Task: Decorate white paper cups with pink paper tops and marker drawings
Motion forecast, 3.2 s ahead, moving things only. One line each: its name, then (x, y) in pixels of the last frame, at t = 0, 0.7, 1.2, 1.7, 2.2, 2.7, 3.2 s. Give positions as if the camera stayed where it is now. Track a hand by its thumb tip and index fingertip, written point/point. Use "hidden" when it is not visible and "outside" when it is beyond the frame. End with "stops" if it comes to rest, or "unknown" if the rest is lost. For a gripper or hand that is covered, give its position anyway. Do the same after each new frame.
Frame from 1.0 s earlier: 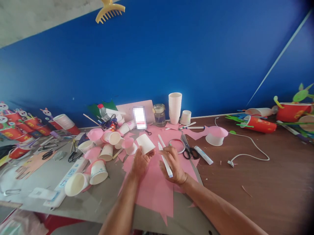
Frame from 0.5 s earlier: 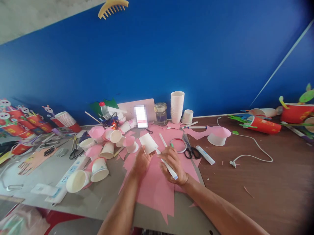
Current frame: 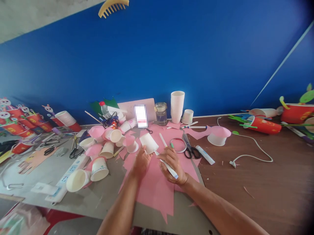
white glue tube: (168, 166) (167, 159) (167, 158) (168, 157) (168, 156) (167, 157) (167, 163)
left hand: (145, 143)/(148, 138) (145, 144)/(147, 138) (146, 144)/(148, 141) (145, 144)/(149, 142) (145, 144)/(151, 143) (144, 143)/(149, 142) (144, 143)/(148, 138)
right hand: (161, 162)/(155, 159) (163, 157)/(160, 148) (163, 156)/(160, 147) (164, 155)/(161, 146) (163, 154)/(161, 145) (162, 155)/(159, 146) (161, 160)/(157, 150)

